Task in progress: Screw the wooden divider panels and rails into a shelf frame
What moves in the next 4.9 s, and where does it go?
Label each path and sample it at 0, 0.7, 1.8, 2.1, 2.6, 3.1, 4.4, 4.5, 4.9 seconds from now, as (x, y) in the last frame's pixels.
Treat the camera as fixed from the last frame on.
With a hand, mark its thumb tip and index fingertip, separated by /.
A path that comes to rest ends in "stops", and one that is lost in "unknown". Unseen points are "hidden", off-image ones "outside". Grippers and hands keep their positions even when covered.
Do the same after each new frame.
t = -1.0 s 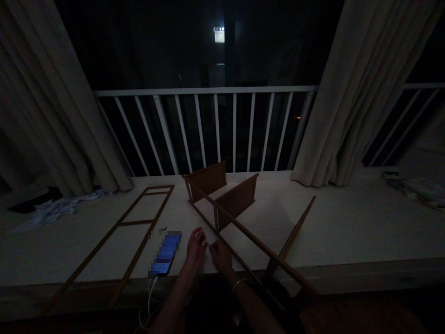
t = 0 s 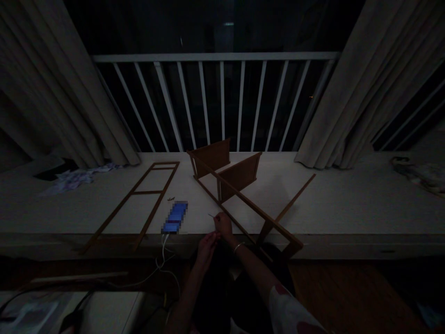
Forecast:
left hand: (216, 236)/(216, 233) (214, 239)/(215, 236) (242, 247)/(243, 245) (247, 252)/(248, 250) (255, 258)/(256, 256) (262, 256)/(263, 254) (269, 250)/(270, 251) stops
right hand: (217, 219)/(216, 219) (219, 221)/(216, 220) (246, 245)/(243, 242) (250, 261)/(247, 255) (257, 265)/(255, 261) (265, 261)/(263, 258) (297, 272)/(292, 269) (302, 268)/(296, 265) (292, 261)/(286, 260)

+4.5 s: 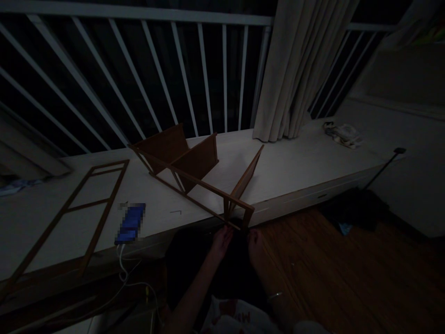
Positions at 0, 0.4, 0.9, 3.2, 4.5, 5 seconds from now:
wooden shelf frame with divider panels: (193, 180) (191, 181) (180, 187) stops
left hand: (227, 227)/(229, 227) (225, 229)/(227, 228) (205, 243)/(208, 242) stops
right hand: (253, 233)/(250, 232) (245, 230)/(241, 231) (222, 246)/(220, 248) (217, 230)/(213, 228) unknown

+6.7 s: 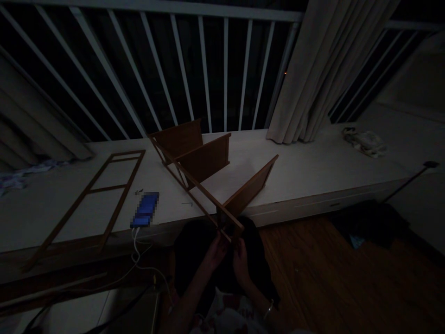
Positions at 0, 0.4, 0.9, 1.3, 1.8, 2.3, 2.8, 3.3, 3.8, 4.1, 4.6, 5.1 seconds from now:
wooden shelf frame with divider panels: (196, 179) (195, 180) (196, 178) (199, 173) (211, 168) (213, 167) (211, 166) (212, 164) (204, 164) (200, 163) (194, 159) (189, 152)
left hand: (220, 233)/(226, 233) (222, 234)/(225, 232) (224, 230)/(229, 231) (231, 223)/(233, 223) (245, 217)/(246, 220) unknown
right hand: (235, 247)/(235, 238) (226, 240)/(233, 233) (229, 235)/(236, 231) (239, 228)/(242, 226) (264, 223)/(271, 219) (249, 224)/(252, 217) (248, 218)/(253, 217) (251, 218)/(255, 215) unknown

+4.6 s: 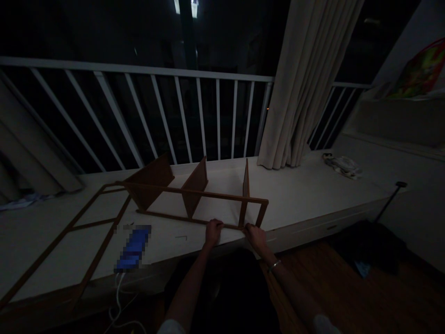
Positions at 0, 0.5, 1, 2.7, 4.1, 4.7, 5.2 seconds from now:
small metal Allen key: (181, 237) (181, 237) hidden (187, 231) (231, 239) stops
left hand: (223, 226)/(224, 224) (213, 223)/(214, 216) (191, 233)/(184, 235) (187, 237)/(188, 236) (230, 237)/(232, 238) (226, 239)/(228, 239) (227, 241)/(229, 241)
right hand: (245, 231)/(247, 230) (240, 220)/(241, 218) (241, 220)/(241, 217) (242, 220)/(243, 218) (238, 232)/(239, 229) (235, 234)/(237, 231) (237, 237)/(237, 230)

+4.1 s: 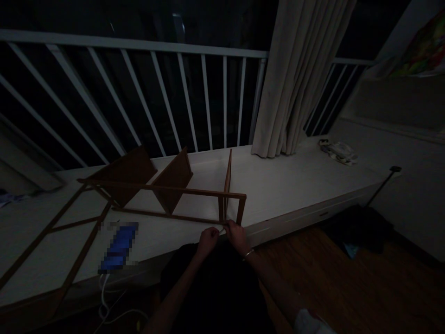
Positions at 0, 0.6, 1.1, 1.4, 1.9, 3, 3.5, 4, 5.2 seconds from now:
left hand: (217, 233)/(220, 233) (213, 235)/(216, 235) (214, 237)/(217, 236) (215, 238)/(218, 237) (214, 241)/(216, 242) (222, 244)/(223, 245) (223, 242)/(227, 242) (221, 243)/(224, 245) (220, 243)/(223, 246)

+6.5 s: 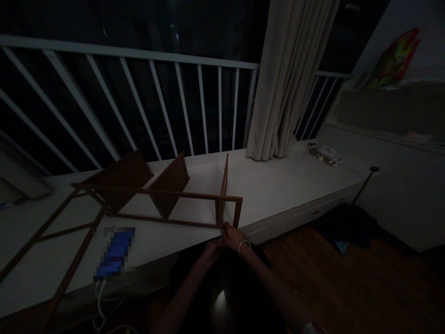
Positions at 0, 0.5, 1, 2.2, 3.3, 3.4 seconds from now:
left hand: (223, 239)/(225, 242) (224, 242)/(225, 240) (223, 239)/(223, 241) (227, 185)/(227, 178) stops
right hand: (226, 233)/(225, 226) (225, 241)/(227, 241) (224, 241)/(226, 245) (224, 243)/(226, 243) (222, 245)/(218, 240) (221, 244)/(218, 240)

